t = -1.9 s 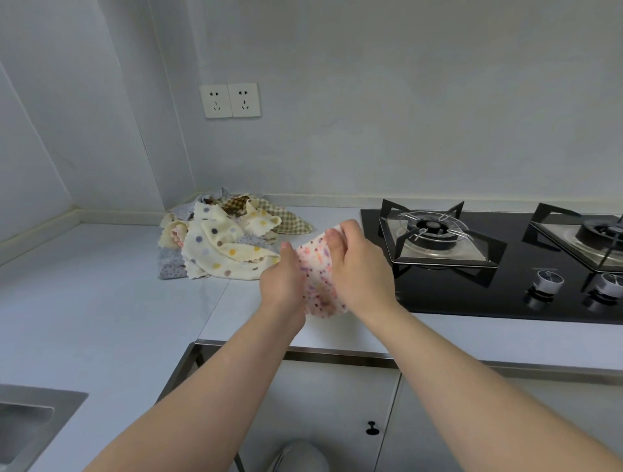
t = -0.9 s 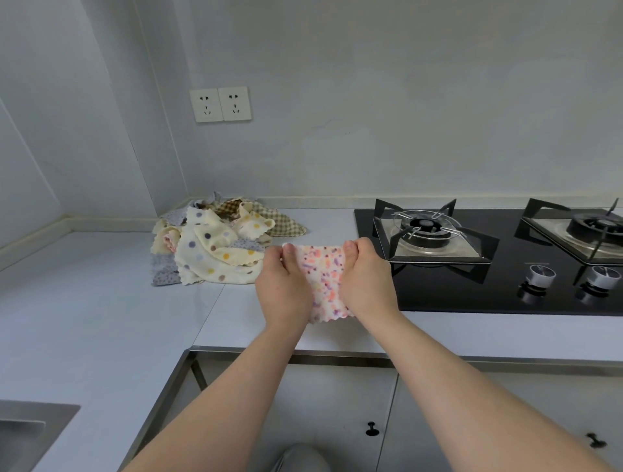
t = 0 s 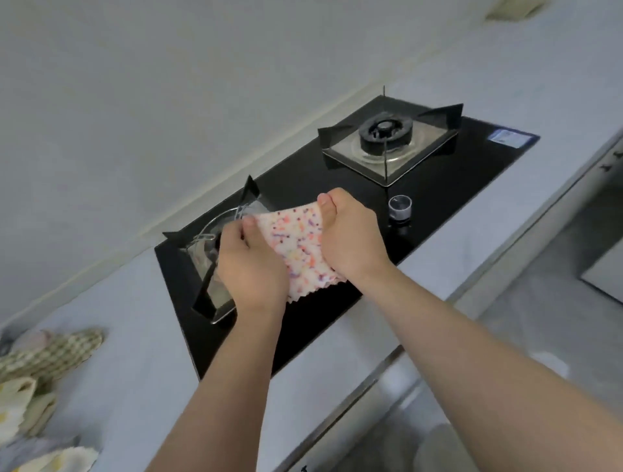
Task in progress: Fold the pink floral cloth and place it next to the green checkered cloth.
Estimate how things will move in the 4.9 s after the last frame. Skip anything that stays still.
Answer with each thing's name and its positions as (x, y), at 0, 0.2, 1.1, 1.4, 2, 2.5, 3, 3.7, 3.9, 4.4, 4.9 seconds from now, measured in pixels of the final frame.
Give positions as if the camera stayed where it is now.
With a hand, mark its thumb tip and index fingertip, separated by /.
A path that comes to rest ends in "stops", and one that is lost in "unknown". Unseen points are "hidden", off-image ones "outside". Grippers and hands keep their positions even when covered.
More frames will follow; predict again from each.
pink floral cloth: (299, 250) (417, 161) outside (609, 5) (555, 11) outside outside outside outside outside hidden
left hand: (243, 218)/(260, 227) (359, 124)/(369, 142) (588, 10)/(593, 31) (552, 16)/(557, 32) (510, 32)/(514, 43) (549, 19)/(538, 25) (566, 20)/(555, 21) (556, 11)/(545, 9) (558, 9)/(547, 6) (567, 4)/(558, 17) (548, 38)/(528, 59)
right hand: (327, 191)/(323, 215) (455, 107)/(443, 134) outside outside/(622, 15) (546, 16)/(548, 28) outside/(575, 5) (578, 20)/(568, 14) (572, 13)/(561, 6) (572, 12)/(561, 5) outside/(566, 6) (522, 18)/(529, 32)

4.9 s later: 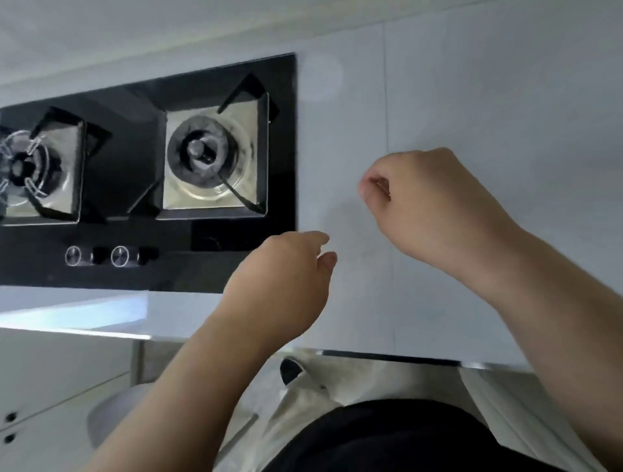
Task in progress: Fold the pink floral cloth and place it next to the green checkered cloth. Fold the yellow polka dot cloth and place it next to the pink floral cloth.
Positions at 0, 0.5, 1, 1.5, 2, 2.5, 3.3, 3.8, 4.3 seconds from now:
left hand: (330, 248)/(329, 235) outside outside outside outside outside outside outside outside
right hand: (367, 179)/(374, 200) outside/(2, 382) outside outside outside outside outside outside outside

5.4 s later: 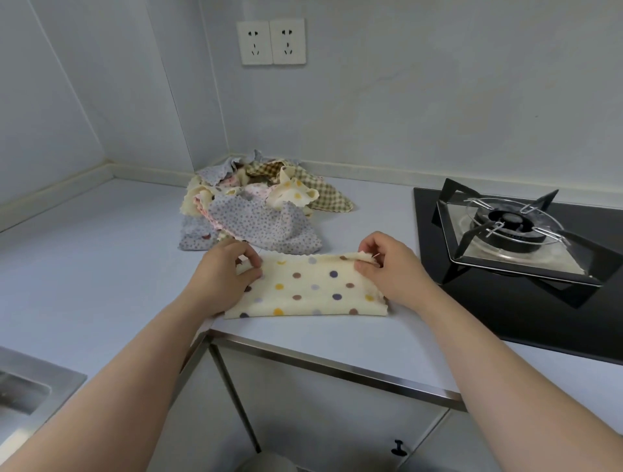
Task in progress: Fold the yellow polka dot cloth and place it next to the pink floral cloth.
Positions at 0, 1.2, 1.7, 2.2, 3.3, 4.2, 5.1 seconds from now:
yellow polka dot cloth: (310, 286) (341, 282) (349, 274) (357, 271) (362, 274) (349, 281) (337, 306)
left hand: (258, 269)/(256, 264) (279, 237)/(267, 238) (277, 239)/(251, 259) (271, 243)/(277, 241) (268, 230)/(278, 238) (277, 252)/(258, 256) (303, 292)/(284, 291)
right hand: (358, 264)/(361, 257) (409, 258)/(399, 247) (414, 238)/(416, 235) (416, 236)/(425, 234) (427, 242)/(425, 238) (418, 241)/(416, 243) (382, 297)/(384, 294)

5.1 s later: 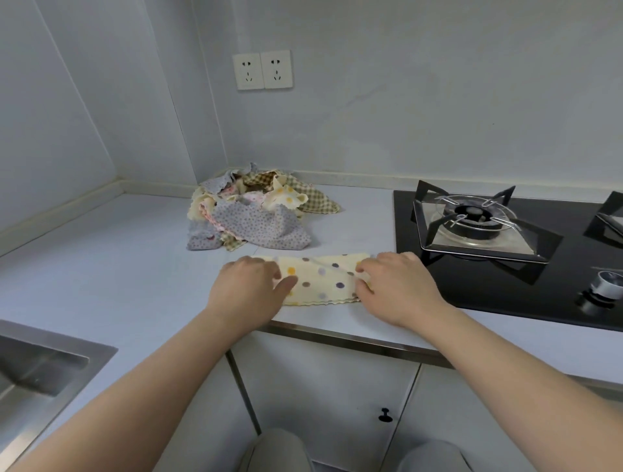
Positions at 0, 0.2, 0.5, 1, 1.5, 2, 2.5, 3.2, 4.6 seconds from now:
yellow polka dot cloth: (319, 279) (316, 280) (316, 279) (303, 279) (315, 279) (313, 278) (316, 273) (322, 263) (324, 247)
left hand: (293, 273)/(278, 275) (304, 273)/(298, 263) (295, 275)/(284, 253) (286, 276)/(271, 255) (264, 268)/(258, 266) (265, 249)/(259, 244) (243, 254)/(259, 251) (334, 218)/(331, 220) (280, 217)/(279, 214)
right hand: (358, 275)/(362, 275) (330, 264)/(332, 264) (339, 270)/(350, 252) (311, 269)/(320, 251) (362, 257)/(367, 252) (349, 252)/(352, 244) (365, 246)/(356, 249) (317, 223)/(327, 233) (329, 205)/(334, 210)

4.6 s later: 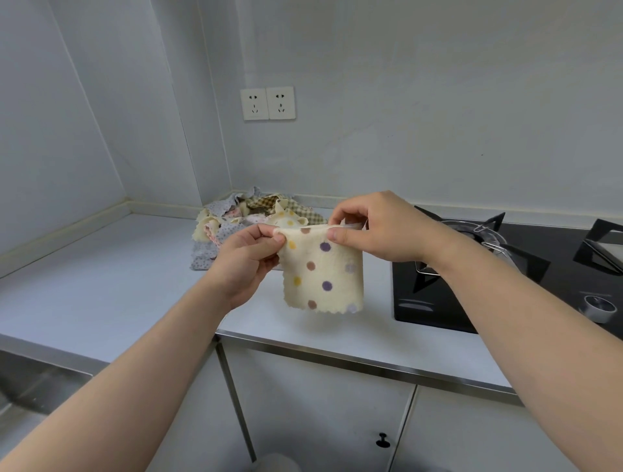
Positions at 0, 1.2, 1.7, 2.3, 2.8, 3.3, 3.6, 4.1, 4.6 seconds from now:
yellow polka dot cloth: (322, 270) (327, 269) (329, 263) (324, 262) (325, 270) (327, 284) (331, 280) (396, 239) outside
left hand: (282, 241)/(281, 238) (303, 234)/(315, 237) (301, 233)/(305, 235) (299, 237)/(311, 250) (297, 237)/(300, 262) (292, 253)/(306, 273) (296, 248)/(306, 268) (367, 209)/(375, 225) outside
right hand: (328, 231)/(332, 236) (337, 234)/(340, 220) (341, 222)/(359, 210) (349, 218)/(351, 232) (354, 230)/(355, 245) (361, 248)/(353, 268) (366, 250)/(358, 266) (439, 218)/(428, 229) outside

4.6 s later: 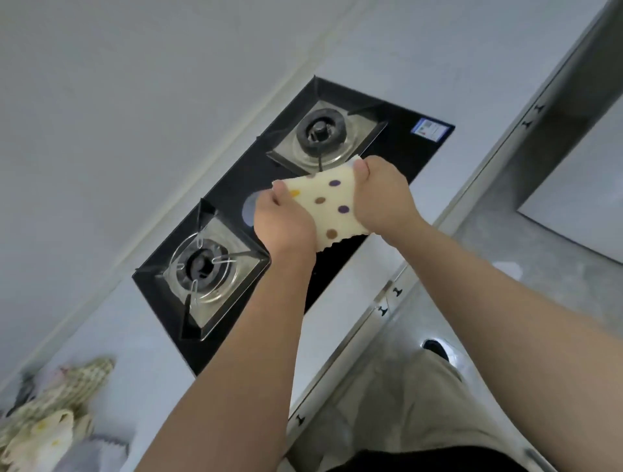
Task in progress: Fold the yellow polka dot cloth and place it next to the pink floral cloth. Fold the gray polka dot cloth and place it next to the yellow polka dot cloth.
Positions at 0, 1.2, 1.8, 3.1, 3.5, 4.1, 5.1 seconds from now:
yellow polka dot cloth: (324, 205) (465, 31) outside outside outside hidden hidden
left hand: (274, 181)/(294, 200) (428, 18)/(437, 34) outside/(464, 3) outside outside (439, 30)/(446, 37) (284, 247)/(287, 275)
right hand: (360, 164)/(354, 175) outside/(491, 15) outside outside outside (435, 8)/(427, 19) (308, 218)/(309, 231)

